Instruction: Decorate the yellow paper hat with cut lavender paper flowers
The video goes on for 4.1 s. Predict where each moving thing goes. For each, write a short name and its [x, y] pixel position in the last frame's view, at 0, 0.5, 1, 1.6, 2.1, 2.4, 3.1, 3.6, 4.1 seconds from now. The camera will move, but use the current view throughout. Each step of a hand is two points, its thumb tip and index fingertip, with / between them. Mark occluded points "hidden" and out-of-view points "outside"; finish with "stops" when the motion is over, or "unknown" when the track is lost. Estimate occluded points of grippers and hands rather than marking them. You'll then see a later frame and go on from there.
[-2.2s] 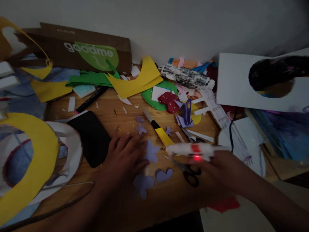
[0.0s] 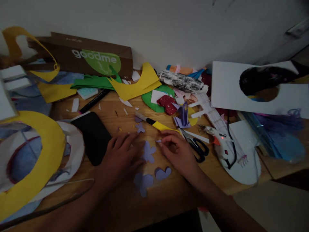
small lavender paper flower: [159, 141] [162, 147] [152, 151] [147, 148] [147, 148] [147, 147] [146, 147] [147, 147] [148, 151]
right hand: [161, 145]/[162, 146] [163, 154]/[166, 156] [157, 155]/[154, 154] [154, 154]/[149, 154] [153, 156]/[148, 156] [153, 156]/[148, 156] [151, 156]/[147, 153] [151, 158]/[146, 156] [155, 156]/[151, 155]

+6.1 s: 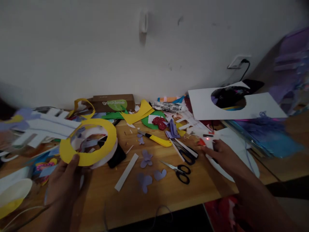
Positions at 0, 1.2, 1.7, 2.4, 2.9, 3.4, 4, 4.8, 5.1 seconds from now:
white hot glue gun: [207, 139] [174, 130] [173, 130] [174, 130] hidden hidden [200, 140] stops
yellow and white paper hat: [89, 142] [144, 118] [144, 118] [143, 117] [137, 116] [139, 115] [143, 119] stops
large lavender paper flower: [146, 159] [146, 159] [146, 159] [146, 159] [146, 159] [146, 159] [145, 160] [144, 161] [162, 130]
left hand: [81, 154]/[83, 153] [131, 116]/[129, 113] [131, 116]/[130, 113] [130, 116]/[129, 113] [123, 114]/[124, 113] [124, 113]/[125, 112] [129, 116]/[129, 114] stops
right hand: [200, 146]/[204, 144] [171, 134]/[170, 134] [171, 134]/[170, 133] [171, 135]/[172, 134] unknown

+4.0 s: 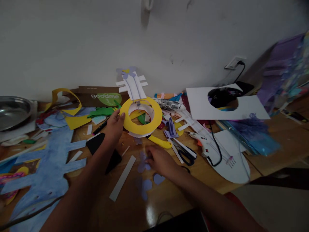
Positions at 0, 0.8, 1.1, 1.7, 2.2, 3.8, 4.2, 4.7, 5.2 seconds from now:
yellow and white paper hat: [141, 117] [142, 117] [143, 117] [144, 117] [143, 117] [143, 118] [127, 114] [114, 133] [98, 154]
large lavender paper flower: [144, 163] [143, 165] [166, 131] [161, 126] [161, 125] [159, 123] [149, 116] [137, 133] [123, 154]
lavender paper heart: [159, 179] [159, 179] [159, 179] [159, 179] [159, 179] [159, 179] [159, 179] [157, 181] [159, 170]
left hand: [126, 113]/[126, 111] [127, 114]/[127, 111] [127, 114]/[127, 111] [128, 115]/[128, 111] [127, 115]/[127, 111] [128, 115]/[128, 111] [108, 114]/[111, 111] unknown
right hand: [148, 160]/[147, 156] [145, 162]/[145, 161] [168, 129]/[167, 126] [162, 123]/[164, 120] [162, 123]/[163, 120] [170, 125]/[160, 123] [181, 149]/[177, 146] [162, 185]/[154, 180] [166, 178]/[161, 177]

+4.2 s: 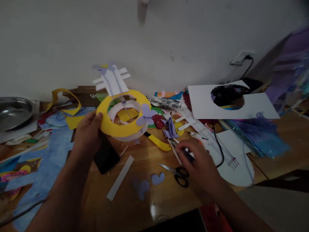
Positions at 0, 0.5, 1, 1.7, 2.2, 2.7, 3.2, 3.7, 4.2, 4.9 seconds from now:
white hot glue gun: [203, 141] [203, 141] [203, 141] [203, 141] [203, 141] [214, 144] [173, 173] [169, 179] [168, 177] [167, 169]
yellow and white paper hat: [124, 115] [110, 133] [94, 154] stops
large lavender paper flower: [146, 116] [134, 134] [119, 155] stops
large lavender paper flower: [141, 187] [141, 187] [141, 187] [141, 178] [143, 179] [147, 178] stops
small lavender paper flower: [137, 142] [137, 142] [137, 142] [139, 144] [159, 182] stops
lavender paper heart: [157, 179] [154, 182] [156, 171] [148, 158] stops
right hand: [178, 151]/[174, 149] [159, 186]/[151, 181] [163, 179]/[158, 178] [143, 146]/[139, 145] [190, 171]/[194, 162] [206, 151]/[208, 145] [179, 180]/[168, 166] [171, 187]/[171, 182] [170, 187]/[170, 181] [168, 176]/[164, 173]

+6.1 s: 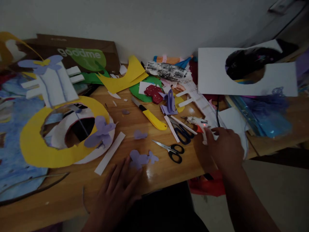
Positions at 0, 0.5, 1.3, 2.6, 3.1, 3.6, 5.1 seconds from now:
small lavender paper flower: [153, 157] [151, 156] [157, 153] [149, 162] [144, 158] [150, 158] [147, 158]
left hand: [142, 195]/[142, 169] [140, 195]/[140, 171] [119, 184]/[132, 168] [145, 196]/[149, 178] [147, 189]/[145, 170] [157, 195]/[153, 171] [146, 196]/[144, 168]
right hand: [204, 130]/[207, 131] [155, 158]/[150, 148] [155, 152]/[160, 152] [153, 161]/[152, 160] [148, 159]/[147, 157] [155, 157]/[156, 157] [147, 159]/[148, 161]

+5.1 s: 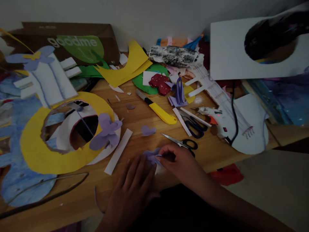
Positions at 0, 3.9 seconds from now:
white hot glue gun: [220, 119] [254, 123]
yellow and white paper hat: [69, 131] [111, 127]
large lavender paper flower: [106, 132] [146, 152]
left hand: [159, 194]/[155, 166] [36, 135]/[51, 123]
right hand: [158, 156]/[158, 158] [243, 134]/[218, 126]

